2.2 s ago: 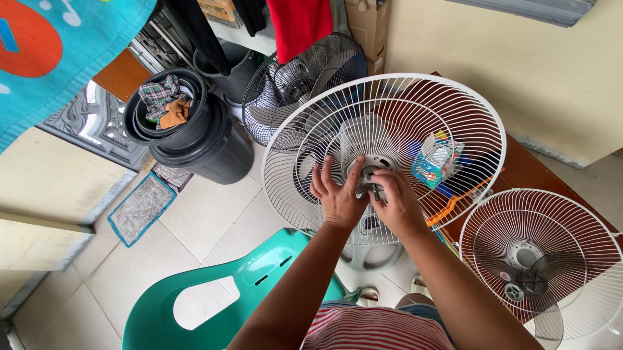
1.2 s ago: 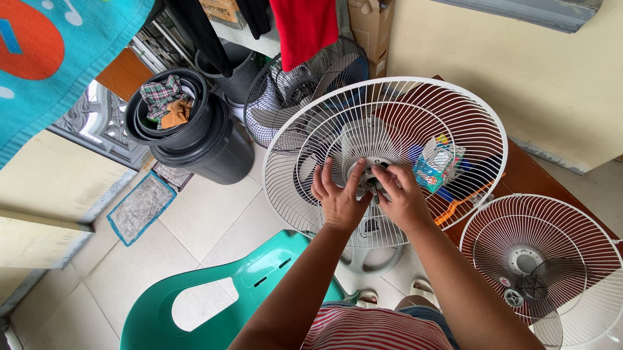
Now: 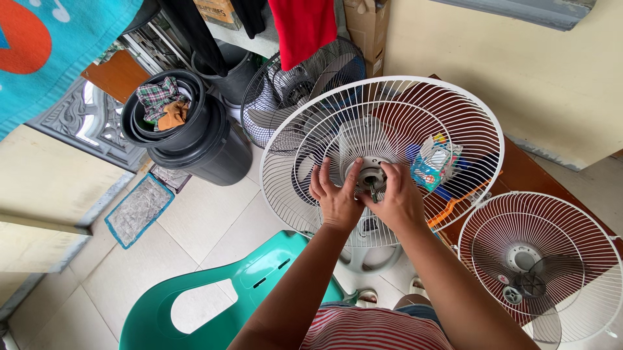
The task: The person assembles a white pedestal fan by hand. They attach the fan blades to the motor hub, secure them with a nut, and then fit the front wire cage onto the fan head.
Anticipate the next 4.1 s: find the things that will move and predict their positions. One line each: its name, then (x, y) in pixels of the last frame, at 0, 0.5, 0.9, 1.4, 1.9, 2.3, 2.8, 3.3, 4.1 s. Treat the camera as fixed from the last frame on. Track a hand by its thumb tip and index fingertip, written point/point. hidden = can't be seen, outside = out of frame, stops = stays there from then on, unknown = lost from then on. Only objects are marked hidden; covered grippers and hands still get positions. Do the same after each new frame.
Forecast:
right hand: (360, 195)/(383, 164) (372, 202)/(390, 187) (375, 198)/(372, 166) (366, 190)/(372, 166) (375, 189)/(364, 172) (374, 191)/(363, 173) (374, 188)/(360, 181) (376, 191)/(362, 178) (375, 200)/(382, 175)

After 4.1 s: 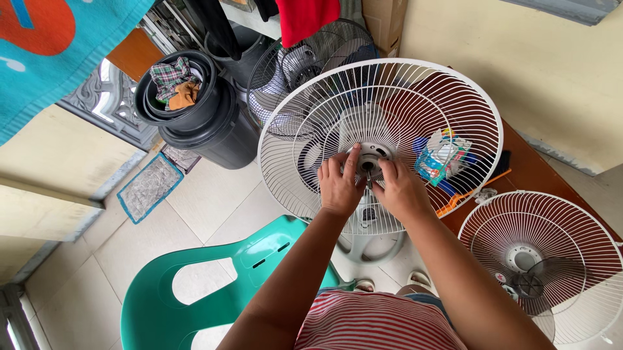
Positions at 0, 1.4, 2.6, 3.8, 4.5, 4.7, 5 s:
left hand: (364, 178)/(356, 144) (366, 182)/(350, 145) (346, 181)/(355, 147) (355, 177)/(351, 153) (379, 174)/(343, 168) (370, 175)/(347, 162) (368, 179)/(338, 161)
right hand: (373, 185)/(381, 160) (386, 180)/(371, 153) (396, 175)/(381, 152) (385, 173)/(365, 156) (384, 169)/(361, 145) (386, 173)/(369, 156) (384, 171)/(371, 152)

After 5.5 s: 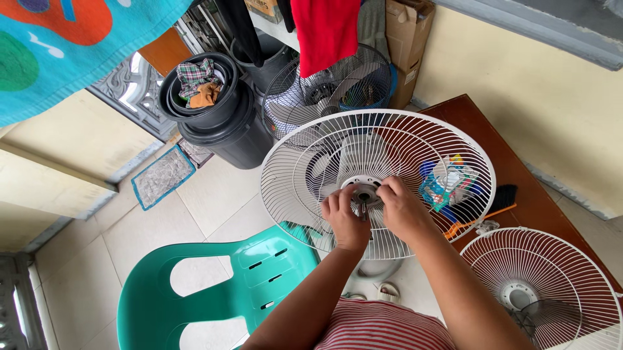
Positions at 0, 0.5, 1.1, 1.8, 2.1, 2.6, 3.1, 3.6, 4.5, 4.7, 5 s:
left hand: (362, 209)/(354, 187) (374, 203)/(348, 191) (361, 209)/(349, 187) (369, 207)/(349, 184) (370, 207)/(349, 185) (373, 205)/(346, 188) (356, 203)/(356, 185) (354, 193)/(374, 184) (366, 204)/(353, 187) (355, 210)/(358, 187) (356, 203)/(369, 188)
right hand: (385, 203)/(379, 193) (384, 204)/(374, 186) (391, 210)/(373, 187) (389, 209)/(376, 187) (389, 209)/(378, 182) (388, 210)/(374, 185) (391, 212)/(381, 195) (390, 217)/(377, 201) (390, 207)/(378, 189) stops

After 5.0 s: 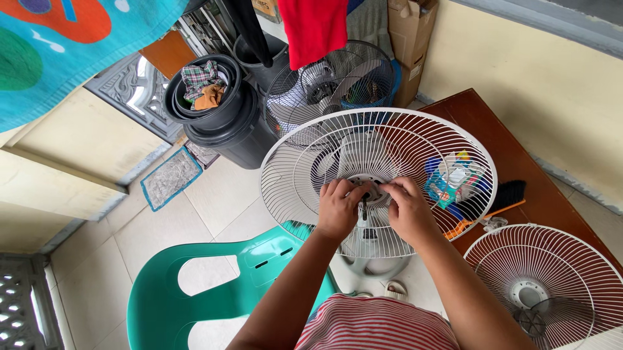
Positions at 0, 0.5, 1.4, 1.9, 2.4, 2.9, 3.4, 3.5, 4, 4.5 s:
left hand: (358, 198)/(371, 182) (384, 209)/(352, 190) (376, 196)/(365, 180) (371, 198)/(376, 179) (373, 199)/(348, 181) (362, 203)/(360, 181) (364, 203)/(369, 183) (362, 202)/(369, 181) (359, 210)/(341, 186) (366, 216)/(347, 185)
right hand: (393, 202)/(383, 187) (396, 203)/(384, 186) (364, 207)/(371, 221) (364, 206)/(371, 219) (384, 192)/(386, 186) (387, 202)/(383, 192) (384, 206)/(385, 199) (384, 206)/(385, 199) (374, 211)/(371, 186) (370, 203)/(362, 182)

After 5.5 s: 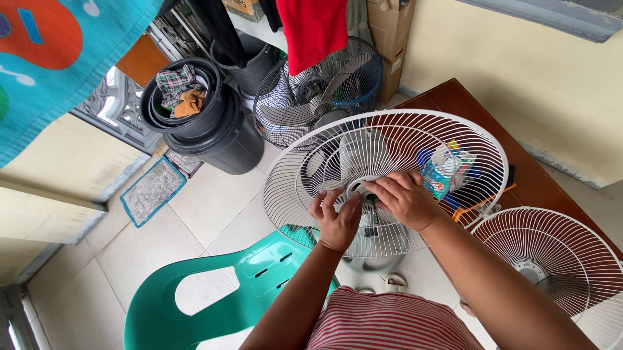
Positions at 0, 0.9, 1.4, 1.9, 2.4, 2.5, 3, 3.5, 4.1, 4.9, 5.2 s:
left hand: (357, 203)/(357, 198) (355, 206)/(356, 196) (363, 215)/(356, 182) (362, 214)/(359, 184) (362, 214)/(358, 186) (360, 211)/(352, 189) (352, 207)/(350, 202) (356, 201)/(356, 207) (384, 224)/(358, 198) (478, 302)/(471, 304) (468, 276)/(465, 281)
right hand: (376, 204)/(367, 184) (373, 207)/(368, 186) (432, 197)/(452, 187) (490, 176)/(489, 174) (488, 174)/(490, 172) (490, 189)/(508, 183) (375, 209)/(369, 190) (373, 212)/(368, 192) (390, 235)/(388, 214) outside outside

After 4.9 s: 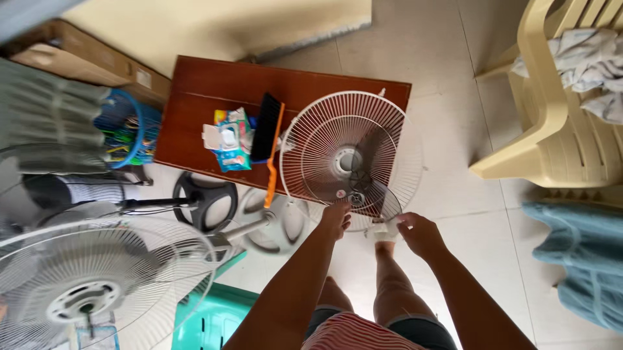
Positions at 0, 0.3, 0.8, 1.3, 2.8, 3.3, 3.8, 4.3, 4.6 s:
translucent grey three-blade fan propeller: (361, 182) (361, 182) (360, 174) (312, 190) (201, 247) (204, 241) (193, 251) (179, 262) (152, 273)
left hand: (349, 196)/(350, 201) (338, 180)/(341, 185) (341, 161)/(340, 161) (239, 231)/(208, 227) (144, 263)/(157, 262) (144, 259)/(154, 255) (145, 258)/(155, 255) (146, 258)/(155, 253) (149, 287)/(154, 269)
right hand: (399, 225)/(399, 218) (399, 216)/(401, 208) (388, 192)/(395, 159) (327, 197)/(316, 184) (213, 256)/(207, 236) (218, 252)/(212, 234) (203, 259)/(198, 238) (178, 276)/(175, 257) (158, 284)/(152, 267)

